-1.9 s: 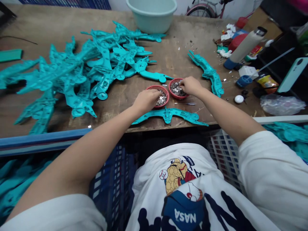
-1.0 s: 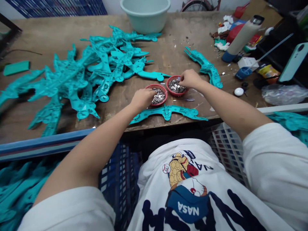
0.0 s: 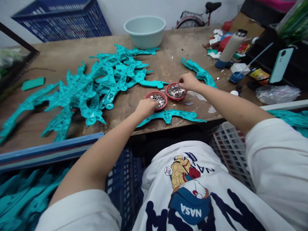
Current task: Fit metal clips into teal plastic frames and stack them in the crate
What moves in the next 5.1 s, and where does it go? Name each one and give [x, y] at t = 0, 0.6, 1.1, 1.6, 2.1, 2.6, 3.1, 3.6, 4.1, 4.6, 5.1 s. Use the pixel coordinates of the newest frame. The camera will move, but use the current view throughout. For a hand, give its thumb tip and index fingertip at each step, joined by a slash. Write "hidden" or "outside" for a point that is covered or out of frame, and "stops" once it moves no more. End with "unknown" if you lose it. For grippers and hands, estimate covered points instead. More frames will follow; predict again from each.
small metal clip: hidden hidden hidden hidden [172, 112] [177, 109] hidden hidden hidden hidden hidden
left hand: [153, 107]/[157, 108] [168, 120]/[169, 121] [165, 122]/[168, 125] [164, 122]/[169, 123] [173, 110]/[171, 105] [174, 117]/[178, 109] [171, 126]/[178, 119] [170, 127]/[177, 118] [169, 126]/[174, 116] [169, 126]/[174, 120] [169, 127]/[174, 120]
right hand: [180, 84]/[178, 83] [184, 114]/[182, 114] [183, 115]/[182, 116] [182, 115]/[181, 116] [182, 117]/[182, 119] [176, 111]/[175, 114] [177, 115]/[176, 118] [177, 112]/[175, 114] [177, 109]/[176, 110] [175, 114]/[174, 117] [174, 114]/[173, 117]

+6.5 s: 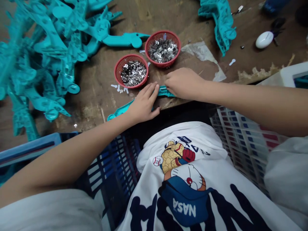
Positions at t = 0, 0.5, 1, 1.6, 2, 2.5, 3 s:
teal plastic frame: [161, 91] [161, 93] [161, 91] [158, 92] [159, 93] [152, 83] outside
small blue-handled screwdriver: [167, 88] [167, 89] [169, 69] [171, 72] [173, 70] [173, 64] [172, 56]
left hand: [157, 110]/[161, 85] [158, 109]/[163, 86] [159, 106]/[164, 87] [160, 105]/[165, 87] [161, 104]/[165, 86] [148, 97]/[160, 75] [154, 100]/[163, 90]
right hand: [168, 87]/[169, 90] [169, 88]/[171, 92] [162, 70]/[164, 69] [159, 79]/[161, 72] [163, 75]/[162, 70] [168, 91]/[149, 70] [212, 26]/[228, 10]

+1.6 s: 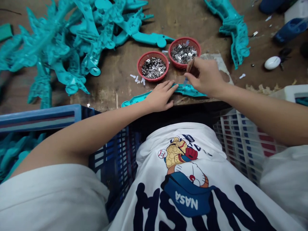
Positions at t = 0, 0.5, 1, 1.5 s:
teal plastic frame: [171, 89] [171, 90] [171, 78] [230, 18]
small blue-handled screwdriver: [189, 72] [191, 71] [193, 65] [195, 57]
left hand: [170, 102]/[178, 86] [171, 101]/[178, 85] [165, 89]/[181, 72] [169, 94]/[180, 86]
right hand: [178, 76]/[179, 71] [181, 73]/[180, 69] [184, 88]/[171, 66] [229, 41]/[245, 31]

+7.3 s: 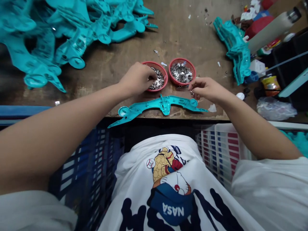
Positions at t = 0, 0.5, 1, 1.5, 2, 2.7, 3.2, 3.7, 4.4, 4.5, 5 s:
small blue-handled screwdriver: [183, 87] [183, 87] [183, 87] [183, 87] [183, 87] [183, 87] [183, 87] [187, 88] [179, 104] [179, 105] [179, 107]
small metal clip: [192, 93] [184, 100] [182, 99] hidden hidden hidden hidden hidden hidden hidden hidden
left hand: [151, 80]/[155, 81] [153, 76]/[151, 76] [156, 77]/[150, 80] [164, 93]/[162, 92] [169, 94]/[165, 86] [162, 120]/[172, 107] [161, 120]/[173, 108] [163, 117]/[170, 105] [159, 114]/[170, 96] stops
right hand: [186, 91]/[185, 91] [180, 100]/[181, 100] [183, 99]/[181, 98] [180, 101]/[178, 99] [175, 96]/[170, 88] [175, 102]/[173, 102] [177, 104]/[174, 104] [192, 91]/[190, 90] [181, 106]/[178, 105] [182, 107]/[180, 106] [182, 108]/[182, 108]

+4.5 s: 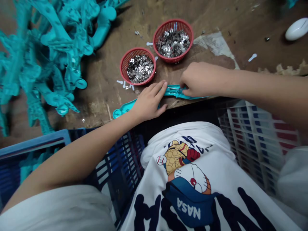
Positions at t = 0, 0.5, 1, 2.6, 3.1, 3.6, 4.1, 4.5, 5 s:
teal plastic frame: [167, 91] [167, 91] [166, 91] outside stops
teal plastic frame: hidden hidden hidden [60, 12] [49, 7] [171, 78] [165, 88] [163, 90] [163, 90]
small blue-handled screwdriver: [180, 89] [182, 91] [175, 73] [181, 62] stops
left hand: [163, 106]/[169, 83] [165, 106]/[170, 81] [164, 104]/[172, 87] [164, 102]/[162, 106] [163, 97]/[161, 101] [167, 96]/[184, 80] [161, 96]/[170, 87] [149, 81]/[149, 83] [145, 77]/[146, 83]
right hand: [185, 90]/[184, 89] [187, 90]/[187, 90] [171, 88]/[171, 83] unknown

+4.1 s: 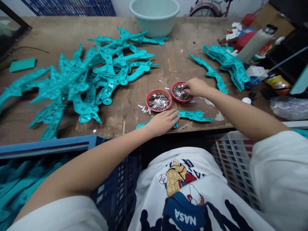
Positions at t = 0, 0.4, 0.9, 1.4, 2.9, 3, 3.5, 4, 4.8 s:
left hand: [171, 121]/[178, 116] [163, 109]/[160, 110] [160, 106]/[158, 110] [156, 106]/[160, 107] [159, 103]/[159, 103] [158, 103]/[159, 102] [178, 95]/[183, 90] [154, 105]/[154, 106] [159, 102]/[153, 104]
right hand: [185, 91]/[181, 90] [180, 94]/[178, 94] [189, 93]/[187, 91] [189, 104]/[193, 100] [190, 106]/[189, 104] [191, 107]/[188, 104] [186, 111]/[189, 108] [184, 114]/[189, 111] [186, 116]/[186, 115]

